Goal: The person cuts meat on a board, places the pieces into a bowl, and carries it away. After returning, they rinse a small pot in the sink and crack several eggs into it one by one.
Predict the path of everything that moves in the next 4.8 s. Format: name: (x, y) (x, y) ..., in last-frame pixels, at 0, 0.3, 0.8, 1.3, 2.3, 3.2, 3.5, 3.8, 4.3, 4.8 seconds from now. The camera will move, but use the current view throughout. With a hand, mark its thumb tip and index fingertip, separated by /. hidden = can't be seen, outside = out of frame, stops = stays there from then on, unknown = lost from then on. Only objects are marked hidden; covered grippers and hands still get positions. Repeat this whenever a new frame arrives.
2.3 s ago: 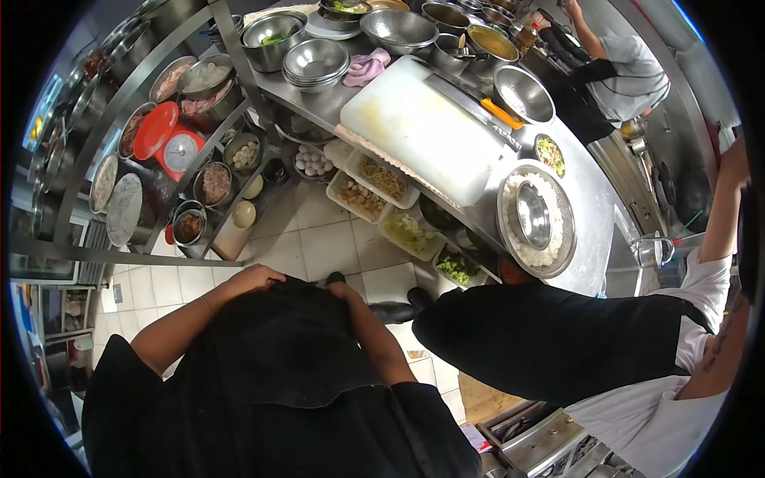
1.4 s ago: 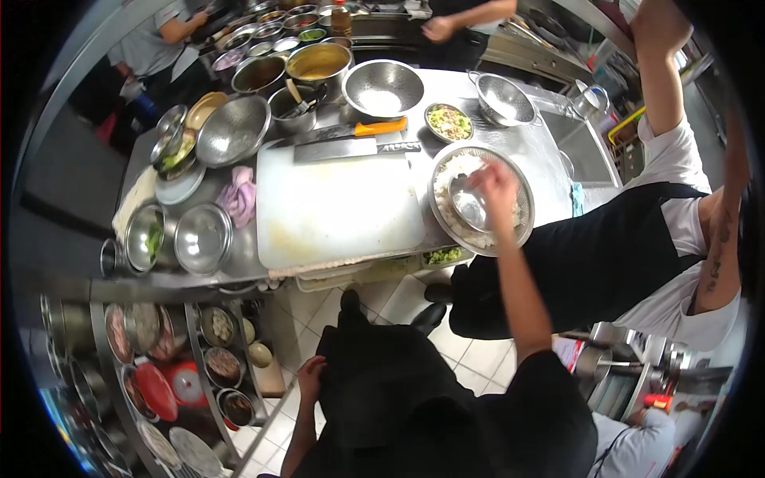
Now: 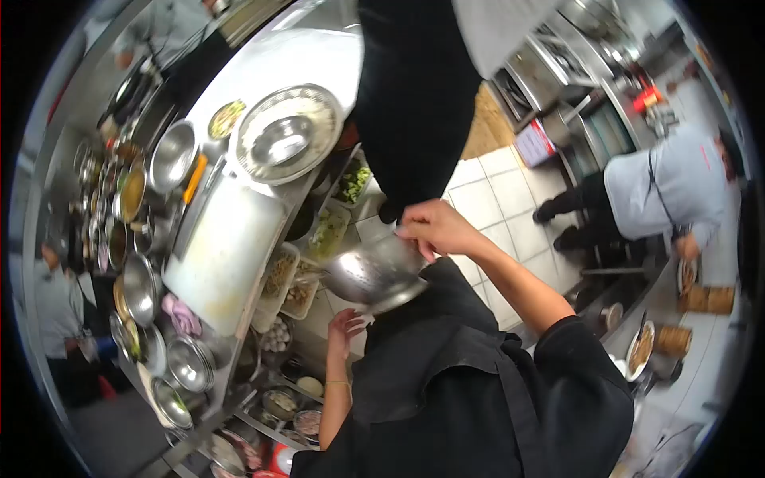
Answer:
empty steel colander: (373, 275) (486, 225) (564, 161) (513, 57) hidden hidden hidden hidden hidden hidden
left hand: (345, 309)/(353, 306) (431, 239)/(439, 240) (542, 170)/(541, 157) (506, 73)/(503, 68) (412, 106)/(407, 107) (437, 74)/(435, 81) (456, 63)/(458, 72) (476, 83)/(473, 88) (532, 145)/(528, 150) (533, 178)/(532, 178)
right hand: (402, 229)/(413, 238) (533, 242)/(532, 236) (593, 188)/(593, 173) (548, 103)/(547, 97) (499, 32)/(494, 33) outside outside/(463, 3) (478, 13)/(480, 22) (488, 90)/(484, 98) (494, 169)/(489, 179)

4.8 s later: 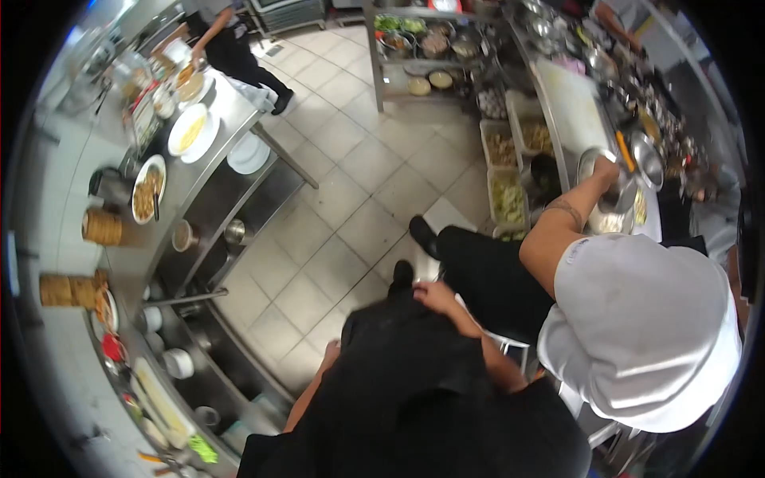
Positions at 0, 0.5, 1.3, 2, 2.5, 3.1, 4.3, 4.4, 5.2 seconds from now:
steel colander of white eggs: (490, 100) (490, 100) (490, 100) (490, 100) (493, 108) (487, 111) (380, 272) (381, 290) (575, 407)
left hand: (340, 337)/(339, 339) (312, 227)/(313, 226) (382, 154)/(382, 154) (375, 157)/(375, 159) (375, 155)/(374, 158) (371, 145)/(372, 147) (383, 205)/(399, 224) (386, 211)/(401, 226) (438, 247)/(437, 251)
right hand: (415, 291)/(414, 281) (446, 173)/(439, 172) (479, 114)/(474, 116) (485, 109)/(487, 108) (479, 121)/(483, 120) (480, 127)/(481, 129) (335, 280)/(348, 285) (337, 292)/(351, 298) (544, 416)/(546, 418)

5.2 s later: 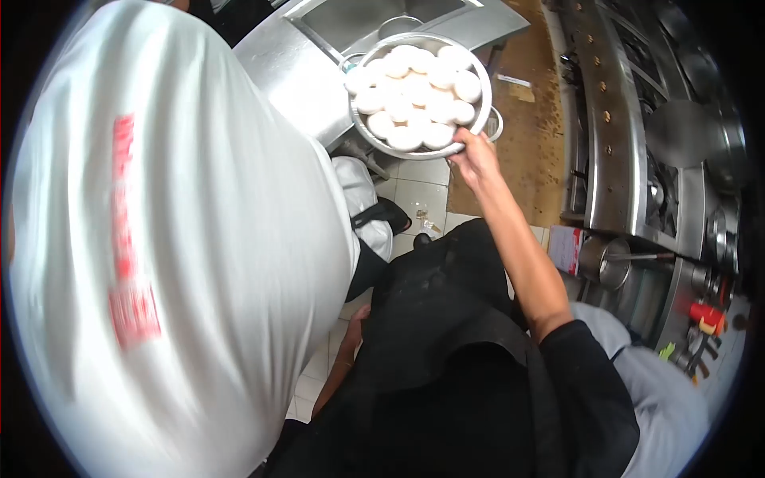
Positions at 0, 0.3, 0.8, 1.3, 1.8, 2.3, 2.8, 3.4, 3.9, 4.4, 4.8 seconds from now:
steel colander of white eggs: (418, 96) (308, 96) (298, 110) stops
small steel pot: (400, 26) (400, 26) (400, 26) (400, 26) (414, 38) (417, 39) (394, 28) (396, 13) (393, 21) (383, 20) (403, 28)
left hand: (370, 310)/(374, 302) (380, 295)/(380, 291) (487, 222)/(479, 217) (420, 23)/(415, 19) (425, 50)/(426, 50) (385, 32)/(391, 39) (386, 15)/(383, 23) (376, 23)/(374, 26) (371, 18)/(369, 25) (393, 23)/(377, 23) (410, 16)/(396, 9)
right hand: (452, 131)/(454, 117) (343, 101)/(342, 93) (361, 68)/(353, 73) outside outside outside (391, 17)/(385, 17) (407, 10)/(411, 7) (389, 10)/(390, 13) (397, 19)/(399, 23) (405, 17)/(404, 22)

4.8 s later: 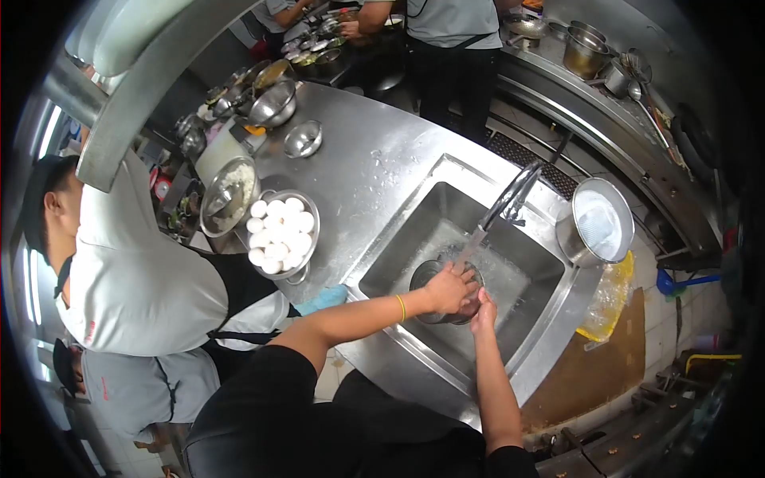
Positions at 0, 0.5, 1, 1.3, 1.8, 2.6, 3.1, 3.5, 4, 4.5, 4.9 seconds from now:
small steel pot: (446, 292) (448, 261) (448, 278) (459, 279) (448, 278) (462, 306) (379, 234) (349, 202) stops
left hand: (463, 297)/(475, 273) (429, 284)/(425, 267) (440, 282)/(425, 280) (454, 294)/(441, 282) (450, 285)/(445, 275) (417, 279)/(429, 308) (354, 254)/(350, 254) (353, 267)/(331, 242) (340, 341)/(344, 333) (334, 386)/(345, 379) (317, 391)/(323, 387)
right hand: (480, 283)/(475, 282) (444, 253)/(438, 255) (489, 259)/(484, 252) (518, 219)/(524, 221) (456, 259)/(455, 255) (516, 220)/(503, 228) (493, 294)/(489, 292) (476, 288)/(483, 272) (452, 281)/(445, 280) (360, 354)/(356, 333) (309, 428)/(303, 417)

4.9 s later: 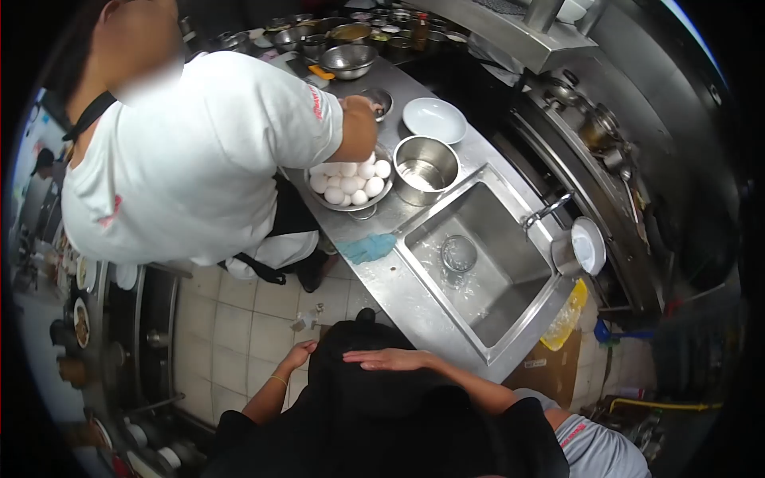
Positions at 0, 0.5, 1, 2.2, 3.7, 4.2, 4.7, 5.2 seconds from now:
small steel bowl: (377, 103) hidden hidden (408, 273) (455, 250) (470, 272) (482, 297) (400, 319)
left hand: (316, 344)/(319, 340) (305, 410)/(308, 407) (277, 389)/(278, 389) (421, 275)/(426, 262) (452, 246)/(455, 243) (454, 280)/(459, 275) (439, 306)/(444, 279) (378, 315)/(381, 296)
right hand: (364, 366)/(347, 357) (393, 297)/(381, 297) outside (516, 248)/(504, 242) (525, 232)/(514, 235) (495, 279)/(491, 257) (508, 311)/(505, 284) (433, 330)/(436, 303)

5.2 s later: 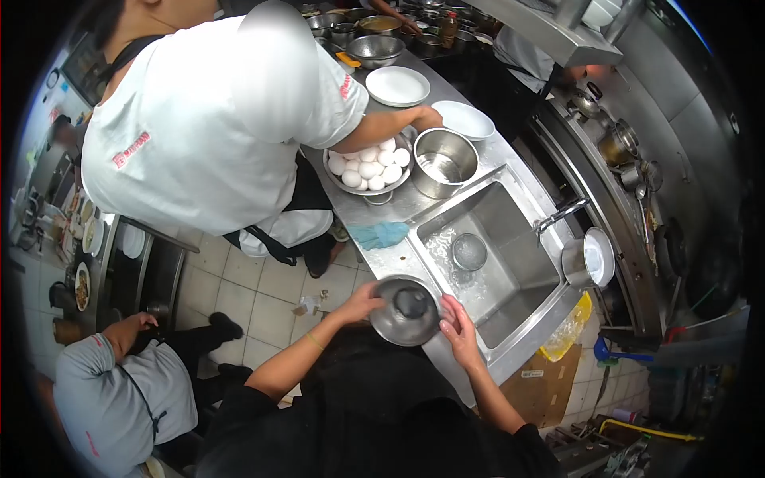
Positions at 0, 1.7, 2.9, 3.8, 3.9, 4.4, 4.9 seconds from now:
small steel bowl: (404, 311) (274, 303) (304, 321) (306, 326) stops
white plate: hidden hidden (526, 139) (515, 148) (515, 148) (500, 141) (482, 130)
left hand: (384, 301)/(388, 283) (262, 312)/(262, 302) (291, 330)/(288, 320) (294, 334)/(290, 326) (295, 333)/(291, 325) (296, 335)/(291, 326) (292, 339)/(288, 331)

